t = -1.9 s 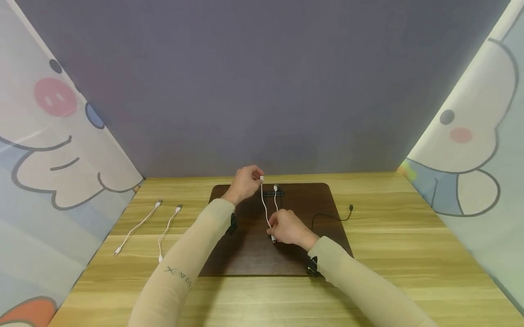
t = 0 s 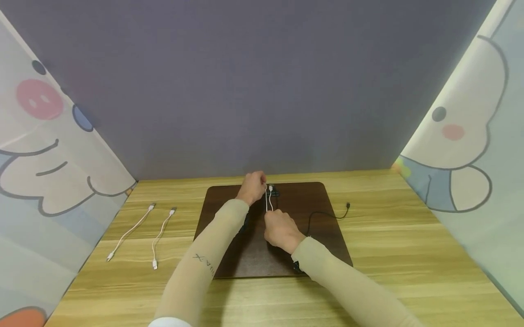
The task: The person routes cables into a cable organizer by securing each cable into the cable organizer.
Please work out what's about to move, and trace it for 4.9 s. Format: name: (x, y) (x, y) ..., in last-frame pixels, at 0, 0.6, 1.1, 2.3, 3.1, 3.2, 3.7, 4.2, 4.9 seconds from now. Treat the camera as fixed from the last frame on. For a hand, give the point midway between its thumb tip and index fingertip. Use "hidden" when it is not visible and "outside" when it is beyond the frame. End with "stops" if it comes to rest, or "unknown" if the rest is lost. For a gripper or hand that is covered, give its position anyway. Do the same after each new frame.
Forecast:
left hand: (265, 184) (264, 186) (263, 186) (265, 188) (264, 186) (264, 186) (264, 187) (265, 187) (254, 189)

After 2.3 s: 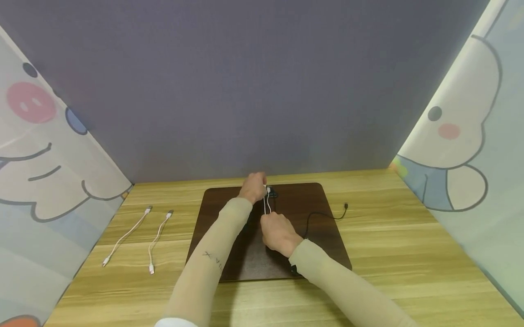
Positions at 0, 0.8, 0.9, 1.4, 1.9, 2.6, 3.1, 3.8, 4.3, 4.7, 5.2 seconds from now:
left hand: (263, 189) (262, 187) (262, 188) (262, 188) (263, 189) (252, 190) (237, 195) (214, 200) (195, 204) (178, 204) (164, 211)

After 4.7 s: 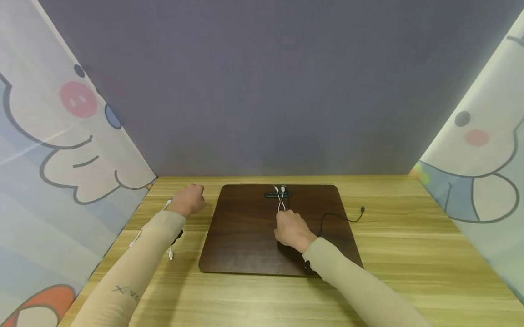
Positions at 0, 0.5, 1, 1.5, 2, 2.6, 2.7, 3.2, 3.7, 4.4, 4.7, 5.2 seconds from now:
short white USB cable: (171, 251) (171, 251) (171, 251) (168, 259) (184, 227) (189, 227) (191, 227) (200, 226) (211, 225) (227, 221) (237, 218) (247, 213)
left hand: (197, 197) (184, 203) (183, 207) (186, 211) (191, 206) (199, 203) (201, 203) (209, 201) (222, 199) (242, 194) (249, 190) (253, 185)
right hand: (277, 236) (277, 232) (277, 236) (276, 237) (277, 235) (274, 230) (272, 230) (263, 232) (259, 232) (251, 233) (246, 234) (242, 237)

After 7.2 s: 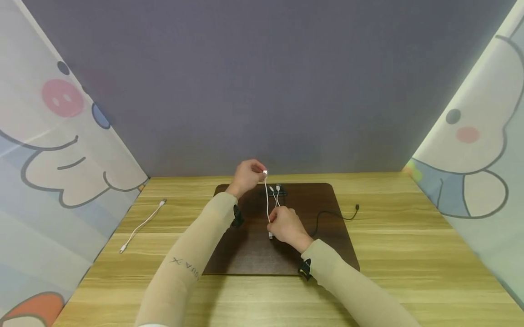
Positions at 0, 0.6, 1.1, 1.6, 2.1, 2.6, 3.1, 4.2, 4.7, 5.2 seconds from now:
left hand: (265, 174) (269, 179) (269, 184) (268, 186) (268, 187) (267, 187) (267, 184) (231, 192) (208, 189) (180, 192)
right hand: (270, 229) (275, 233) (272, 234) (272, 235) (271, 235) (272, 236) (267, 234) (264, 240) stops

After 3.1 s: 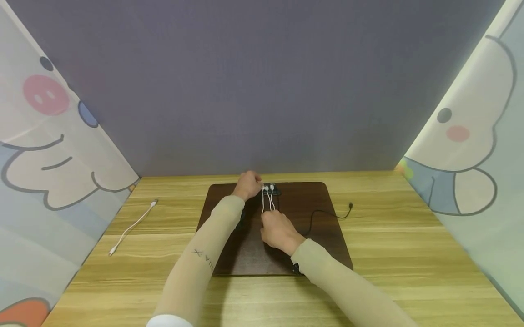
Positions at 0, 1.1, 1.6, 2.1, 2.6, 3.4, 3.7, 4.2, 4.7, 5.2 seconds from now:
short white USB cable: (132, 226) (132, 226) (132, 226) hidden hidden hidden (112, 252) (141, 233) (169, 216) (196, 199)
left hand: (261, 184) (225, 192) (200, 189) (172, 192) (152, 203) (149, 207) (153, 206) (162, 203) (176, 204) (193, 198)
right hand: (261, 235) (259, 240) (261, 242) (261, 240) (261, 240) (262, 241) (261, 240) (262, 237) (258, 234) (249, 232)

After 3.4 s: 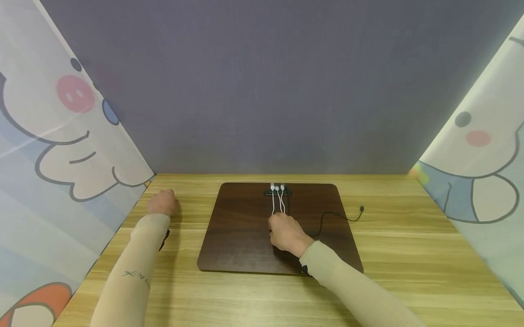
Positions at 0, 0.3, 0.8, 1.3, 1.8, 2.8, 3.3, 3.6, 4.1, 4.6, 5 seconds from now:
short white USB cable: hidden (130, 243) (157, 227) (183, 211) (209, 196) (200, 224) (228, 208) (242, 204) (250, 201) (255, 200) (256, 200)
left hand: (164, 203) (168, 201) (176, 199) (189, 200) (205, 195) (228, 189) (243, 185) (251, 184) (257, 179) (261, 172) (259, 168)
right hand: (271, 240) (270, 238) (271, 235) (268, 232) (259, 230) (250, 223) (247, 222) (244, 222) (243, 222) (246, 226) (253, 228)

